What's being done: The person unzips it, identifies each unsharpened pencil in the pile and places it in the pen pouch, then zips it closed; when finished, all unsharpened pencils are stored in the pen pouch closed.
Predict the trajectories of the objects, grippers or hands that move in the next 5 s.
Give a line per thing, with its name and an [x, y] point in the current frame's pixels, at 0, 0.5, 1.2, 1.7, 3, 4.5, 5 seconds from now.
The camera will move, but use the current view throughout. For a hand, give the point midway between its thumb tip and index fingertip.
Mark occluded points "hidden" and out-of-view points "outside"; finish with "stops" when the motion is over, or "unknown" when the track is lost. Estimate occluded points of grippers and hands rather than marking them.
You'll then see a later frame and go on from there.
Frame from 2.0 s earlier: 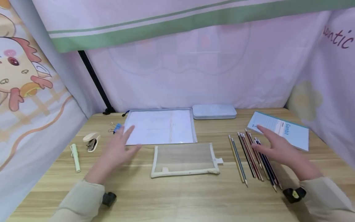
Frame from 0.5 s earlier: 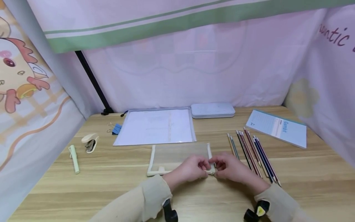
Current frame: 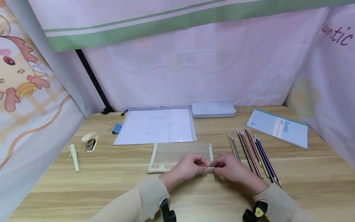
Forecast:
translucent mesh pen pouch: [179, 155] [184, 152] [190, 155] [191, 155] [193, 154] [182, 163] [183, 162]
left hand: [204, 170] [190, 170] [150, 172] [153, 170] [183, 165] [176, 161] [177, 162]
right hand: [209, 168] [212, 168] [219, 163] [219, 164] [218, 164] [253, 152] [250, 152]

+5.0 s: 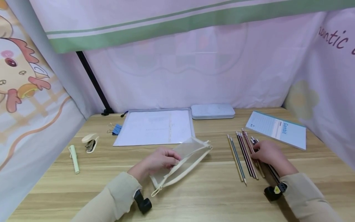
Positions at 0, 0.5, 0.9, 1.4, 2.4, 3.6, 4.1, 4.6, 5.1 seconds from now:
translucent mesh pen pouch: [183, 162] [184, 162] [183, 161] [186, 159] [187, 158] [185, 155] [186, 155] [189, 157] [192, 159]
yellow unsharpened pencil: [254, 153] [254, 155] [252, 149] [212, 147] [193, 145] [190, 144] [191, 145] stops
yellow unsharpened pencil: hidden hidden hidden hidden [246, 153] [248, 157] [247, 154] [225, 144] [202, 147]
left hand: [177, 162] [180, 162] [178, 161] [182, 159] [183, 153] [178, 148] [179, 149] [182, 150] [192, 152]
right hand: [249, 153] [248, 156] [245, 145] [209, 146] [210, 150] [245, 160] [243, 155] [223, 142] [201, 145]

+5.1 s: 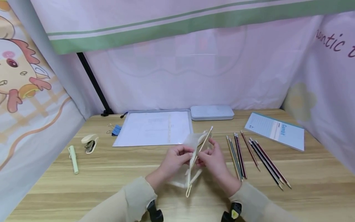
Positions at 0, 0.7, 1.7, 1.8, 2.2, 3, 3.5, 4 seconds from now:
yellow unsharpened pencil: [201, 148] [193, 149] [189, 151] [189, 151] [189, 152] hidden hidden hidden
red striped unsharpened pencil: [241, 156] [241, 156] [241, 156] [241, 157] [240, 151] [202, 148] [196, 152] [190, 152]
left hand: [191, 153] [184, 148] [178, 148] [178, 148] [178, 148] [184, 149] [185, 148] [182, 147]
right hand: [200, 146] [212, 151] [237, 154] [237, 154] [237, 147] [201, 145] [191, 151] [218, 143]

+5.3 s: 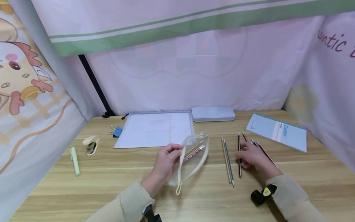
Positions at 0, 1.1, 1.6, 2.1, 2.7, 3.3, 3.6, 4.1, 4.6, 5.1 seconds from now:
black unsharpened pencil: [239, 155] [204, 154] [200, 155] [199, 161] [199, 159] [198, 158] [198, 159] [199, 159] [196, 163] [216, 152]
yellow unsharpened pencil: [226, 160] [226, 160] [226, 160] [226, 160] [226, 160] [227, 159] [230, 161] [228, 150] [206, 152] [199, 153]
right hand: [235, 151] [203, 151] [194, 156] [206, 153] [221, 153] [225, 153] [226, 153] [225, 146] [205, 150] [194, 154]

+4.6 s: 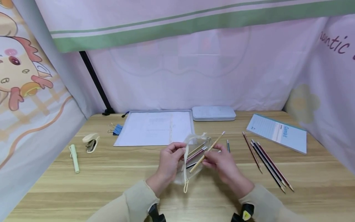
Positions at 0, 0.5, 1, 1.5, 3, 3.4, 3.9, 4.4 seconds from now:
translucent mesh pen pouch: [193, 158] [193, 157] [195, 156] [194, 152] [200, 150] [198, 147] [202, 141] [204, 140]
red striped unsharpened pencil: [195, 155] [193, 156] [194, 153] [195, 151] [203, 148] hidden hidden hidden
black unsharpened pencil: [196, 163] [217, 152] [217, 151] [197, 158] [211, 147] hidden hidden hidden
yellow unsharpened pencil: [207, 152] [200, 155] [201, 150] [197, 156] [216, 145] hidden hidden hidden
left hand: [184, 147] [185, 146] [188, 146] [181, 140] [191, 140] [187, 155] [200, 163] [197, 161]
right hand: [205, 150] [195, 154] [192, 155] [200, 153] [195, 163] [194, 156] [194, 152] [196, 147]

